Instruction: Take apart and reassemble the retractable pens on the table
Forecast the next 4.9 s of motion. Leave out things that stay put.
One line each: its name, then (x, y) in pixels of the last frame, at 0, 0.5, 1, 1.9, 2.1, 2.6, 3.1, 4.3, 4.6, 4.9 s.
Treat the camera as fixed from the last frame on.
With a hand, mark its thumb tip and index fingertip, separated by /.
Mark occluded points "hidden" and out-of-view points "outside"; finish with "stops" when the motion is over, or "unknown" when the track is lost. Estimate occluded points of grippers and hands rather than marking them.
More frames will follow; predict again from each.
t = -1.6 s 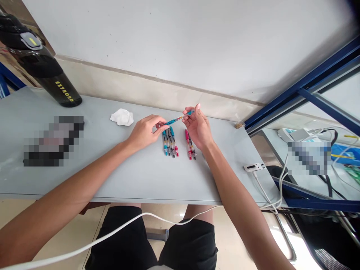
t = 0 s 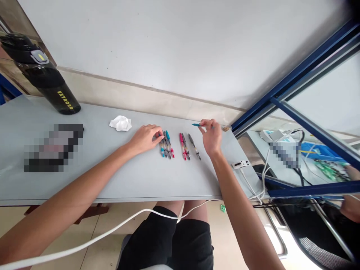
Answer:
teal retractable pen: (205, 125) (196, 146) (190, 146) (194, 147) stops
teal retractable pen: (162, 145) (156, 143) (151, 142) (162, 125) (166, 127) (168, 130) (175, 129) (172, 132) stops
left hand: (163, 137)/(162, 137) (159, 136)/(160, 134) (157, 136)/(158, 132) (159, 120)/(158, 120) (162, 124)/(159, 124) (162, 127)/(153, 136) (164, 130)/(158, 135) (163, 129)/(156, 138) stops
right hand: (216, 119)/(210, 129) (194, 147)/(194, 146) (184, 145)/(188, 144) (186, 140)/(186, 140) (175, 135)/(173, 132) (172, 132)/(170, 134) (178, 130)/(176, 132) (174, 132)/(170, 135) stops

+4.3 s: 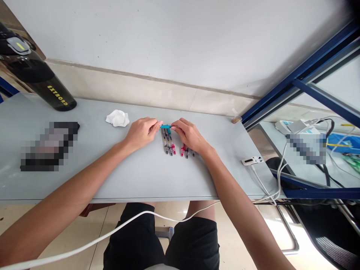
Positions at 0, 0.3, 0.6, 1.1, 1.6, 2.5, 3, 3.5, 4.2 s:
teal retractable pen: (171, 127) (171, 127) (171, 127) (172, 127) (172, 127) (159, 114) (161, 116) (168, 122) (171, 123)
left hand: (162, 123)/(155, 133) (162, 124)/(155, 134) (162, 124)/(154, 134) (162, 124)/(153, 133) (163, 120)/(153, 134) (146, 107)/(135, 121) (149, 110)/(137, 123) (158, 114)/(149, 129) (162, 117)/(156, 128)
right hand: (174, 127)/(170, 130) (174, 127)/(172, 131) (175, 128)/(172, 131) (175, 127)/(172, 130) (176, 127)/(171, 129) (187, 118)/(182, 118) (185, 120)/(179, 121) (178, 125)/(174, 123) (177, 125)/(174, 127)

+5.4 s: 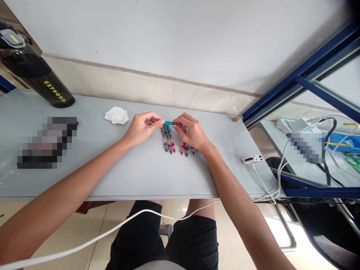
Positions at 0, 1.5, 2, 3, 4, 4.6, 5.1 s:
teal retractable pen: (175, 124) (175, 124) (176, 124) (177, 124) (217, 123) (216, 102) (203, 143)
black retractable pen: (164, 139) (164, 139) (164, 139) (164, 139) (163, 139) (152, 139) (151, 135)
left hand: (166, 122)/(163, 123) (167, 122)/(164, 121) (166, 122)/(164, 121) (166, 120)/(164, 120) (167, 131)/(167, 132) (164, 131)/(157, 132) (159, 126)/(157, 121)
right hand: (174, 126)/(172, 126) (174, 126)/(172, 126) (175, 124)/(173, 129) (178, 120)/(188, 132) (230, 111)/(225, 123) (238, 95)/(218, 106) (201, 143)/(198, 140)

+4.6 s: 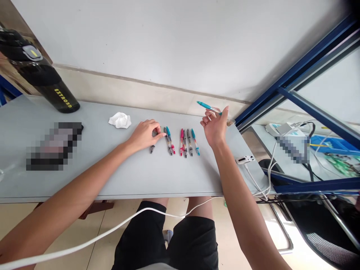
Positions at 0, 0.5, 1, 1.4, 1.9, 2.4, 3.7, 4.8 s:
teal retractable pen: (211, 108) (200, 144) (192, 142) (193, 145) stops
black retractable pen: (154, 141) (153, 137) (158, 118) (163, 116) (163, 122) (171, 128) (170, 127) (172, 124)
left hand: (165, 134)/(158, 135) (160, 129)/(158, 124) (155, 113)/(155, 112) (156, 115)/(156, 112) (162, 120)/(157, 123) (165, 126)/(151, 133) (162, 120)/(158, 127) (163, 121)/(154, 131)
right hand: (230, 103)/(213, 111) (198, 144)/(196, 142) (181, 146)/(183, 135) (181, 145)/(183, 135) (173, 126)/(167, 126) (180, 128)/(173, 130) (183, 126)/(177, 129) (182, 124)/(177, 129)

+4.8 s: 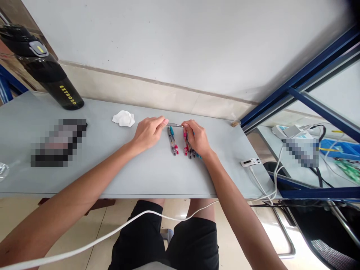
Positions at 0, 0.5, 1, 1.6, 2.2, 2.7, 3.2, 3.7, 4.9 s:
black retractable pen: (176, 124) (177, 124) (176, 126) (176, 127) (174, 126) (169, 117) (169, 118) (174, 125) (178, 128)
left hand: (168, 120)/(158, 131) (170, 124)/(168, 124) (168, 118)/(159, 135) (170, 123)/(165, 130) (165, 117)/(158, 133) (156, 108)/(149, 127) (157, 108)/(149, 127) (165, 116)/(158, 132) (175, 129)/(171, 128)
right hand: (186, 125)/(181, 129) (187, 125)/(179, 126) (184, 127)/(179, 128) (184, 128)/(177, 128) (183, 129)/(178, 128) (190, 123)/(188, 125) (189, 124)/(187, 127) (183, 128)/(180, 129) (180, 131)/(177, 131)

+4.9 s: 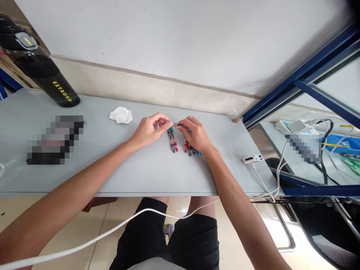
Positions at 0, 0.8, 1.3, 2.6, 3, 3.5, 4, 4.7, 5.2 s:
black retractable pen: (177, 124) (178, 124) (178, 125) (178, 126) (178, 126) (178, 127) (178, 127) (179, 127) (200, 117)
right hand: (178, 127)/(177, 127) (179, 126)/(178, 127) (178, 127)/(178, 129) (176, 129)/(176, 128) (177, 128)/(176, 129) (176, 129)/(177, 129) (177, 128)/(177, 134) (179, 126)/(178, 132) (217, 101)/(208, 113)

